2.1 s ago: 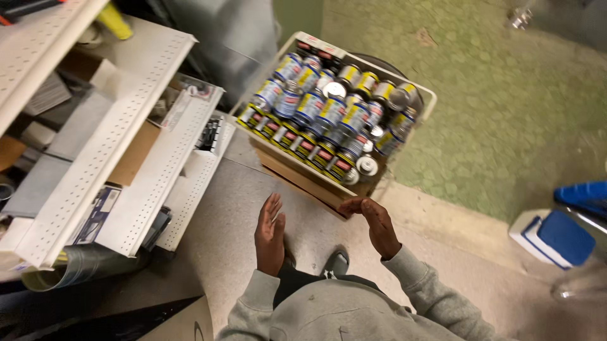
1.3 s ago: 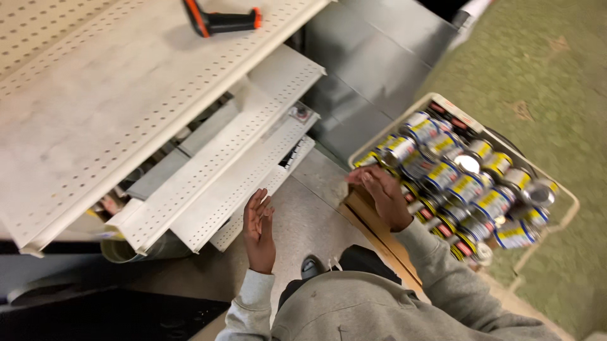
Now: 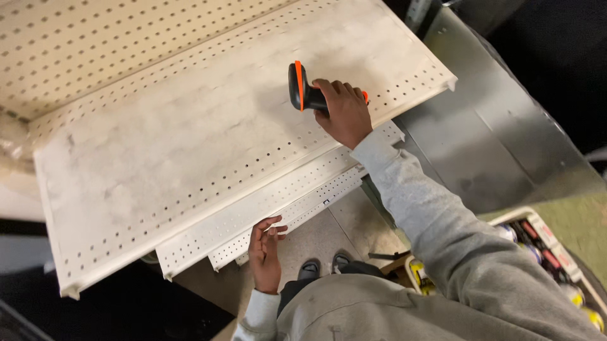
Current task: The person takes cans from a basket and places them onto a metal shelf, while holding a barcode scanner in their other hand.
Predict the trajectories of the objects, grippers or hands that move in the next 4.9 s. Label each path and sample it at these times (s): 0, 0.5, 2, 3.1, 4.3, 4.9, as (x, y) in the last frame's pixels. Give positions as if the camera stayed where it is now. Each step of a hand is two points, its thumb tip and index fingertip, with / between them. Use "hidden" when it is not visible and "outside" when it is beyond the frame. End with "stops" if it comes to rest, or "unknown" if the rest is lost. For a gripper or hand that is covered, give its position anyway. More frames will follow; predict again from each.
black and orange barcode scanner: (309, 93) (405, 176) outside (389, 325) (322, 269) (309, 279)
small blue-and-white labelled can: (474, 279) (474, 279) (453, 264) (329, 249) (72, 154) (19, 126)
left hand: (271, 230)/(276, 221) (314, 214)/(321, 209) (443, 256)/(443, 244) (319, 239)/(324, 226) (90, 153)/(52, 136) (41, 125)/outside
right hand: (320, 112)/(317, 85) (393, 199)/(412, 180) outside outside/(394, 325) (342, 273)/(327, 261) (318, 295)/(311, 269)

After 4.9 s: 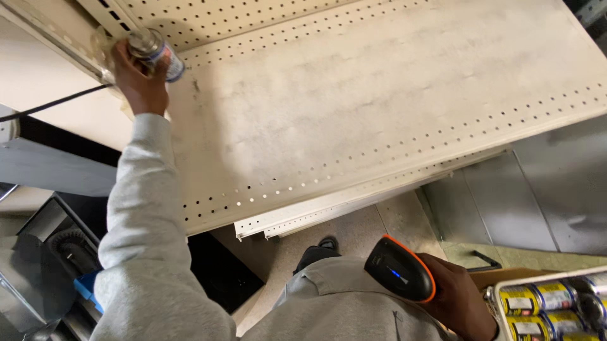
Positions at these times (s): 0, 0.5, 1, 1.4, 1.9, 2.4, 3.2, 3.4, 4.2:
black and orange barcode scanner: (402, 271) (431, 304) outside outside outside outside outside (498, 339) (415, 278)
small blue-and-white labelled can: outside outside outside outside (553, 328) (562, 322) (450, 249) (395, 220) (176, 94)
left hand: (172, 58)/(135, 40) (160, 49)/(134, 45) (489, 224)/(492, 209) outside/(573, 327) outside/(560, 321) (590, 321)/(575, 317) (461, 247)/(462, 232) (402, 226)/(398, 193) (190, 87)/(154, 70)
right hand: (407, 290)/(404, 262) (426, 324)/(432, 304) outside outside outside outside outside outside (417, 301)/(419, 279)

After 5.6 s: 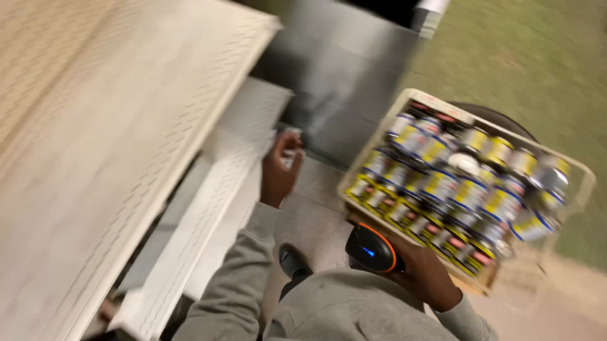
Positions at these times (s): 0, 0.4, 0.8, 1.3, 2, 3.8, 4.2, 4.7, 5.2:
black and orange barcode scanner: (373, 250) (435, 272) (458, 277) (475, 272) (410, 224) hidden (331, 245) (432, 262) (490, 302)
small blue-and-white labelled can: (439, 187) (439, 187) (435, 187) (404, 183) (325, 189) outside hidden hidden hidden
left hand: (300, 152)/(297, 138) (421, 190)/(417, 180) (444, 199)/(416, 187) (396, 179)/(401, 181) (316, 190)/(324, 184) outside (94, 194)/(45, 194) (400, 191)/(399, 173) (473, 206)/(451, 186)
right hand: (375, 271)/(374, 243) (432, 292)/(439, 269) (449, 296)/(462, 277) (468, 290)/(481, 274) (427, 242)/(410, 219) unknown

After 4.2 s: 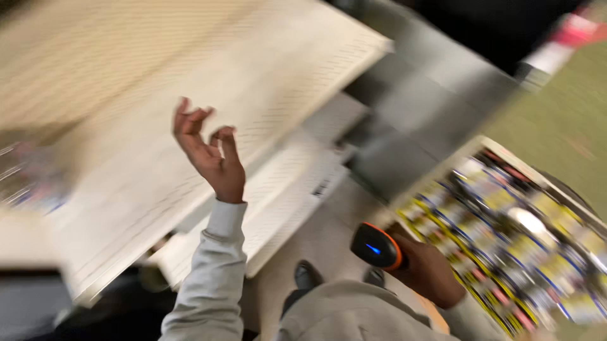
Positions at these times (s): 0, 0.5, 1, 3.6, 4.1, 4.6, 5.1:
black and orange barcode scanner: (377, 247) (475, 298) outside hidden hidden hidden (416, 259)
small blue-and-white labelled can: (522, 252) (522, 252) (522, 250) (50, 211) (53, 198) hidden hidden
left hand: (226, 125)/(198, 111) (456, 223)/(459, 206) (526, 265)/(506, 239) (70, 198)/(22, 208) (70, 187)/(18, 193) (95, 181)/(12, 195) (349, 164)/(350, 151)
right hand: (384, 268)/(385, 242) (465, 316)/(481, 294) outside unknown

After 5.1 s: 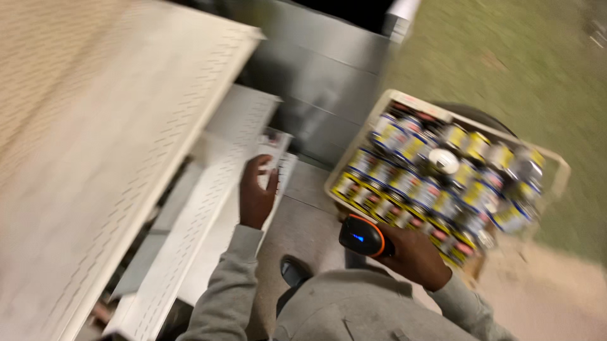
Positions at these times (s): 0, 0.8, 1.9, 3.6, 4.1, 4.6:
black and orange barcode scanner: (365, 237) (452, 280) (425, 256) hidden hidden (310, 247)
small blue-and-white labelled can: (414, 147) (419, 143) (366, 180) outside outside outside
left hand: (270, 170)/(267, 157) (420, 160)/(417, 130) (366, 177)/(370, 160) outside outside (34, 281)/outside
right hand: (371, 256)/(365, 231) (448, 297)/(457, 286) (425, 271)/(432, 260) unknown

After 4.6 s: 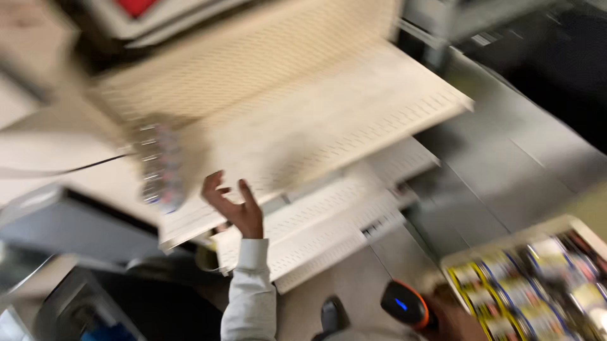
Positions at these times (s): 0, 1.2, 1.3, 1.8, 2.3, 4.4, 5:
black and orange barcode scanner: (407, 306) outside outside outside (507, 340) (406, 284) outside
small blue-and-white labelled can: hidden (561, 270) (561, 277) (513, 284) (454, 248) (157, 218) hidden
left hand: (242, 179)/(216, 172) (564, 286)/(564, 251) (567, 282)/(566, 264) (509, 268)/(510, 261) (454, 239)/(458, 226) (280, 192)/(264, 180) (511, 289)/(522, 274)
right hand: outside/(423, 324) outside outside outside outside (425, 318)/(426, 302) outside

